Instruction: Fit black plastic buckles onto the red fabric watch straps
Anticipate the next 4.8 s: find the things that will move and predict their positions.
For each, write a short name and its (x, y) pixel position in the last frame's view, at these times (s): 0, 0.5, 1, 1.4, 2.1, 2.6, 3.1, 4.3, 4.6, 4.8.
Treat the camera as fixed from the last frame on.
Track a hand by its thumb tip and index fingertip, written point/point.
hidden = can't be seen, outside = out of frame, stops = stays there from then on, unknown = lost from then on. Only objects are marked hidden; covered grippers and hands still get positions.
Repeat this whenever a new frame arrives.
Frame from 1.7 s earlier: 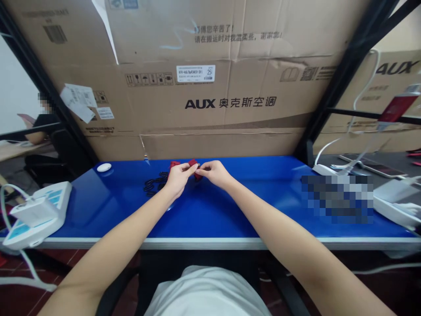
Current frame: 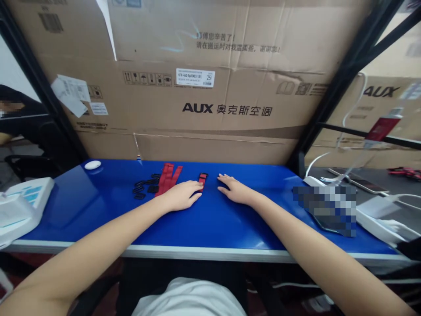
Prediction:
red fabric watch strap: (202, 181) (201, 178) (201, 178) (201, 178) (201, 178) (201, 178) (213, 174) (239, 172) stops
red fabric watch strap: (176, 175) (176, 175) (176, 175) (176, 175) (176, 175) (176, 175) (180, 172) (210, 192) (208, 196) (207, 192)
left hand: (202, 194)/(207, 189) (201, 188)/(197, 177) (200, 189)/(193, 178) (200, 188)/(194, 178) (200, 188)/(192, 178) (199, 187)/(191, 176) (193, 186)/(186, 175) (166, 164)/(169, 163) (154, 173)/(156, 170) (157, 177)/(156, 175)
right hand: (219, 187)/(217, 177) (204, 189)/(211, 176) (202, 189)/(208, 176) unknown

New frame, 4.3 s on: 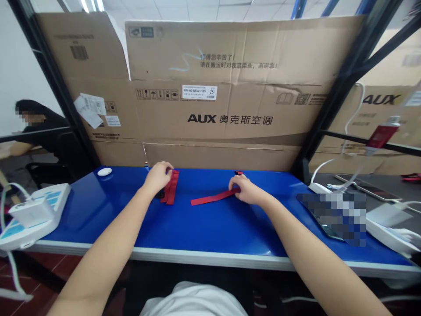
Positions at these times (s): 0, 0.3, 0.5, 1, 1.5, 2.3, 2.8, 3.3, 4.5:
red fabric watch strap: (214, 197) (212, 199) (212, 196) (219, 196) (203, 188) (196, 186) (206, 182) (208, 185) (209, 186)
black plastic buckle: hidden hidden hidden (162, 178) (196, 184) (199, 186) hidden hidden hidden
left hand: (172, 171)/(175, 170) (161, 179)/(162, 177) (163, 183)/(163, 181) (166, 180)/(165, 178) (196, 184)/(196, 179) (199, 190)/(198, 182) (163, 189)/(164, 186) (162, 192)/(164, 186) (185, 184)/(182, 182)
right hand: (238, 194)/(230, 191) (207, 205)/(204, 196) (198, 200)/(199, 196) (201, 190)/(200, 194) (202, 186)/(203, 188) (197, 185)/(198, 185) (204, 181)/(206, 181) stops

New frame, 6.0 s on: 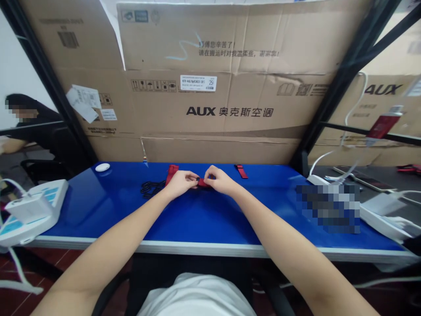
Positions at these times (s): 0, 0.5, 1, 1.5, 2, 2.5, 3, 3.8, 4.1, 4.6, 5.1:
red fabric watch strap: (203, 183) (203, 181) (204, 185) (196, 176) (198, 174) (196, 172) (196, 171) (197, 174) (200, 174) (201, 181) (201, 186)
black plastic buckle: (198, 181) (201, 180) (201, 188) (186, 171) hidden hidden hidden hidden hidden hidden (202, 178)
left hand: (201, 185)/(200, 179) (205, 181)/(203, 177) (200, 188)/(201, 184) (189, 165)/(184, 168) (202, 172)/(200, 171) (200, 169)/(198, 170) (199, 168)/(199, 168) (199, 168)/(196, 173) (200, 169)/(198, 173) (195, 179)/(191, 185) (199, 192)/(203, 191)
right hand: (206, 180)/(206, 181) (205, 176)/(205, 175) (212, 182)/(209, 180) (205, 179)/(204, 175) (199, 177)/(203, 185) (198, 174)/(199, 178) (197, 175)/(198, 179) (197, 174)/(201, 174) (197, 177)/(197, 169) (206, 186)/(202, 178) (219, 184)/(217, 177)

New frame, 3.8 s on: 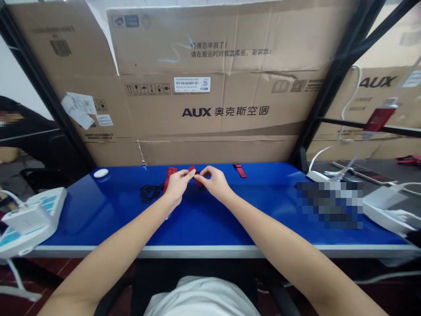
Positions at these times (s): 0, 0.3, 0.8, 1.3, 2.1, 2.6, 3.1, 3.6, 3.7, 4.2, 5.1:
red fabric watch strap: (196, 176) (199, 175) (200, 183) (200, 187) (202, 178) (202, 178) (202, 178) (202, 178) (204, 178) (231, 170) (234, 171)
red fabric watch strap: (173, 172) (173, 172) (173, 172) (173, 172) (173, 172) (173, 172) (173, 172) (173, 172) (173, 174) (173, 178) (211, 194)
black plastic buckle: hidden hidden hidden (201, 180) (202, 172) (202, 172) (202, 172) (201, 172) (202, 172) (226, 168) (227, 168)
left hand: (197, 170)/(195, 175) (198, 171)/(197, 174) (194, 181)/(191, 187) (199, 194)/(202, 193) (203, 189)/(200, 178) (202, 187)/(197, 176) (202, 187)/(197, 177) (198, 184)/(189, 176) (194, 185)/(183, 177) (176, 182)/(167, 179) (173, 180)/(169, 182)
right hand: (195, 176)/(200, 175) (196, 178)/(196, 170) (205, 187)/(201, 180) (219, 184)/(217, 177) (205, 188)/(210, 175) (204, 187)/(210, 174) (204, 185)/(210, 174) (205, 187)/(202, 178) (208, 186)/(204, 180) (233, 176)/(238, 172) (219, 192)/(216, 189)

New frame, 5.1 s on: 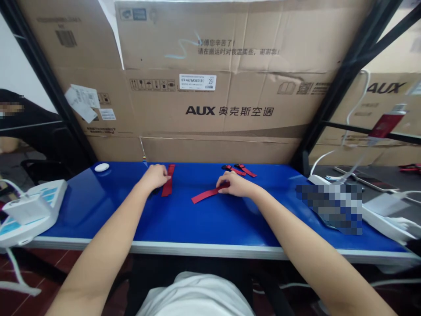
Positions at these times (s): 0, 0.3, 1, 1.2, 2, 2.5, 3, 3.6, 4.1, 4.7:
red fabric watch strap: (212, 193) (208, 193) (208, 186) (205, 183) (209, 181) (209, 183) (207, 185) (206, 184) (206, 180) (202, 182)
right hand: (219, 192)/(216, 188) (203, 199)/(203, 193) (205, 184)/(206, 187) (205, 181)/(204, 179) (209, 177)/(211, 179) (207, 180)/(210, 181) (206, 182)/(209, 184) (206, 183)/(208, 184) (206, 178)/(209, 180) (207, 180)/(208, 177)

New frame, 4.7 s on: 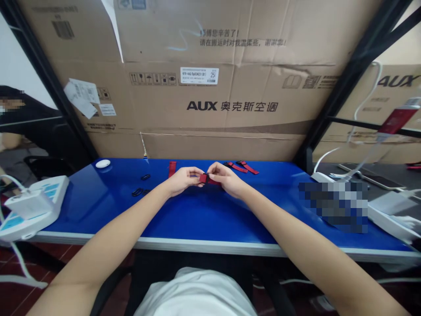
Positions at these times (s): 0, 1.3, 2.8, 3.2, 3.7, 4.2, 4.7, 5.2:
red fabric watch strap: (205, 178) (208, 177) (199, 163) (197, 164) (197, 164) stops
black plastic buckle: (207, 178) (208, 178) (197, 161) (198, 162) (201, 165) stops
left hand: (206, 180)/(205, 175) (211, 181)/(207, 178) (196, 157)/(191, 160) (195, 159)/(194, 162) (200, 164)/(200, 163) (201, 165)/(202, 165) stops
right hand: (209, 176)/(210, 174) (208, 179)/(212, 180) (203, 167)/(203, 170) (201, 169)/(202, 173) stops

